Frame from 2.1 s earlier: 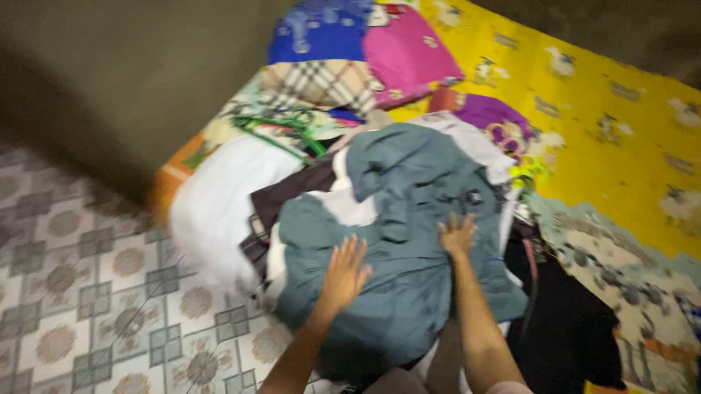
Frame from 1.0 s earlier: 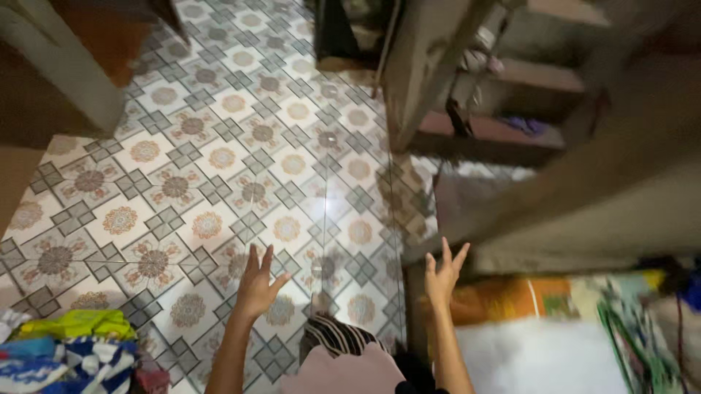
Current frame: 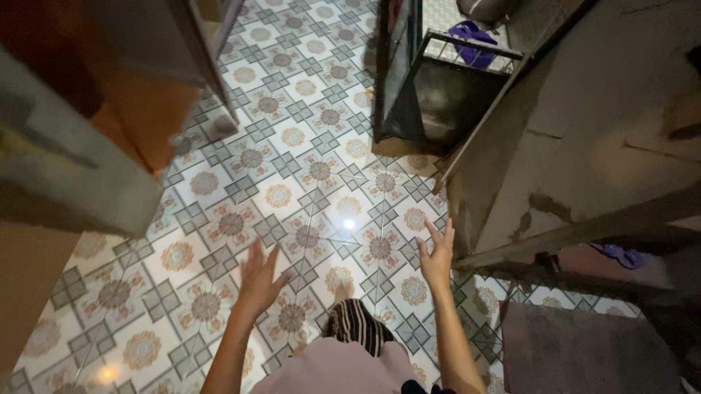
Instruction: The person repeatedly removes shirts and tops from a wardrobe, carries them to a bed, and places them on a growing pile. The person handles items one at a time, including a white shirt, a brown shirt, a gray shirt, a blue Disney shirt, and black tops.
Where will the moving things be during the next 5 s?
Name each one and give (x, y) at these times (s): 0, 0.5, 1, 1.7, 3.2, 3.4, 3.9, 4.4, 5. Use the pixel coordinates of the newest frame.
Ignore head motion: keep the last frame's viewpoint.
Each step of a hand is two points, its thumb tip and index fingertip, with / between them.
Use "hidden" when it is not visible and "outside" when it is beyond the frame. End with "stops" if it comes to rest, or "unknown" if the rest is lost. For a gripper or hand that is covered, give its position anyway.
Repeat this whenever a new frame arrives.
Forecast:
left hand: (291, 275)/(276, 244) (298, 121)/(280, 99) (267, 53)/(248, 37) outside outside outside outside outside outside
right hand: (419, 241)/(428, 224) (408, 89)/(415, 76) outside outside outside outside outside outside outside

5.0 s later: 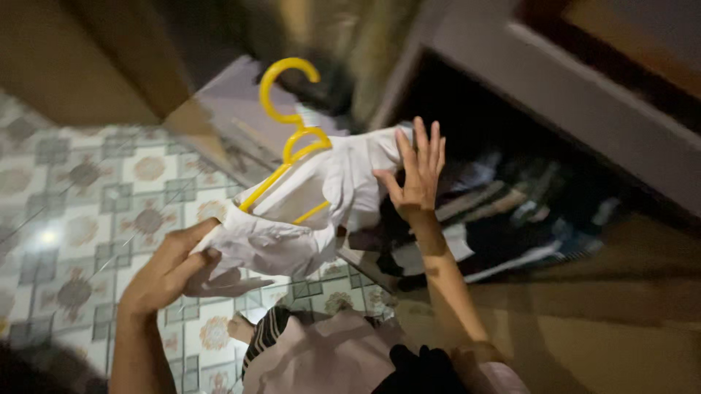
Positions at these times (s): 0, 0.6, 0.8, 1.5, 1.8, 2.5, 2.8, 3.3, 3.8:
white shirt on yellow hanger: (312, 213) (24, 261) outside outside outside outside outside outside outside
left hand: (210, 258)/(223, 243) outside outside outside outside outside outside outside outside
right hand: (380, 173)/(405, 134) (91, 153)/(104, 149) outside/(5, 92) outside outside outside outside outside outside

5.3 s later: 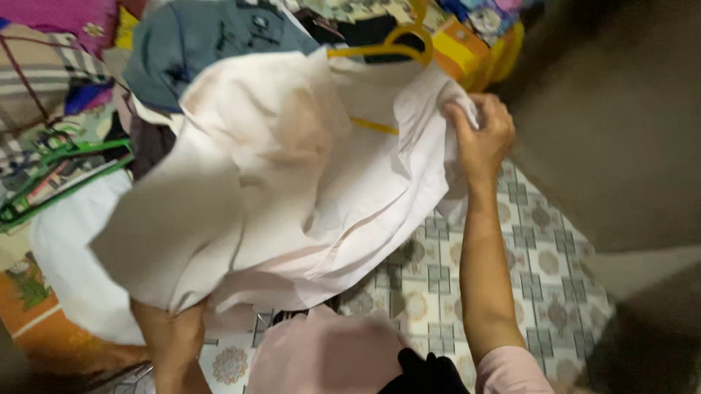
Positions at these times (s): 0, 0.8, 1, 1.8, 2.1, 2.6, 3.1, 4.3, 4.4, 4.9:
white shirt on yellow hanger: (301, 192) (267, 128) (261, 133) (247, 125) (247, 125) (247, 125) hidden hidden hidden hidden
left hand: (199, 272)/(183, 261) (251, 104)/(214, 118) (247, 111)/(213, 127) (282, 170)/(260, 162) (286, 368)/(262, 391) outside outside unknown
right hand: (449, 104)/(467, 101) (268, 81)/(265, 50) (260, 89)/(255, 65) (250, 71)/(245, 50) (192, 122)/(176, 103) outside outside unknown

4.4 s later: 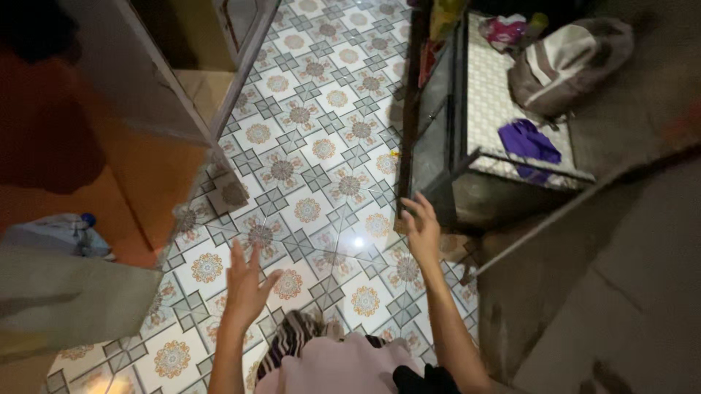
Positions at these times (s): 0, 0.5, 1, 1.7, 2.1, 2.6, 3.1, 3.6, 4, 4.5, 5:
left hand: (281, 272)/(257, 241) (273, 125)/(258, 100) (297, 6)/outside outside outside outside outside outside outside outside outside
right hand: (406, 216)/(406, 204) (369, 71)/(369, 64) (386, 1)/outside outside outside outside outside outside outside outside outside

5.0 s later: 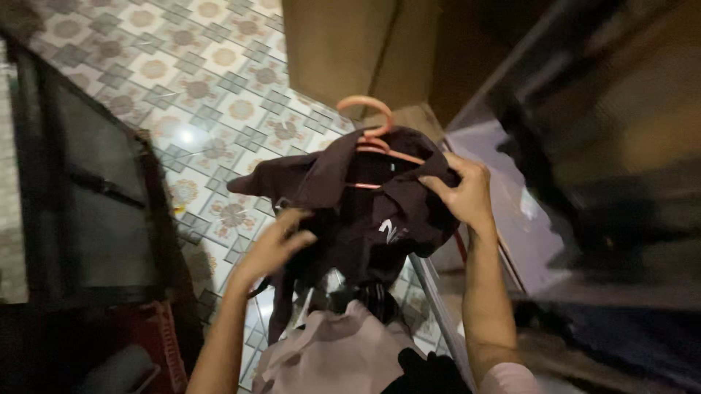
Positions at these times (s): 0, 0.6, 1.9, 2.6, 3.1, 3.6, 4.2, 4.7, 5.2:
brown lettered shirt on orange hanger: (350, 219) (280, 87) outside outside outside outside outside outside outside
left hand: (315, 236)/(313, 213) (251, 128)/(246, 123) outside outside outside outside outside outside outside
right hand: (424, 178)/(429, 160) outside outside outside outside outside outside outside unknown

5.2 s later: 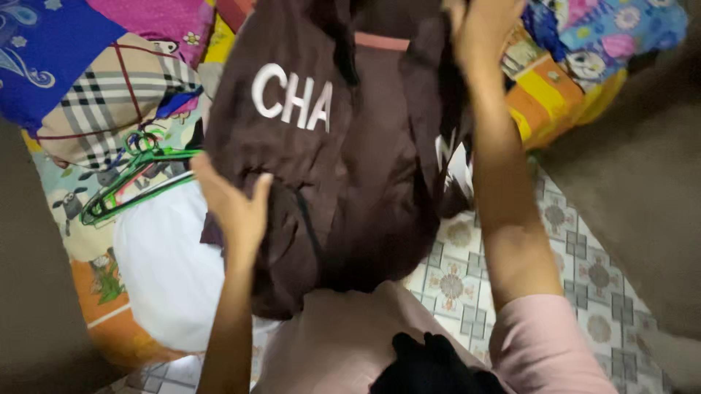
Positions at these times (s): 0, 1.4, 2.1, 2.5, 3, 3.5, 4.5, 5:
brown lettered shirt on orange hanger: (345, 153) (330, 159) (178, 354) hidden hidden hidden hidden hidden
left hand: (271, 178)/(204, 156) (318, 249)/(299, 236) outside outside outside outside unknown

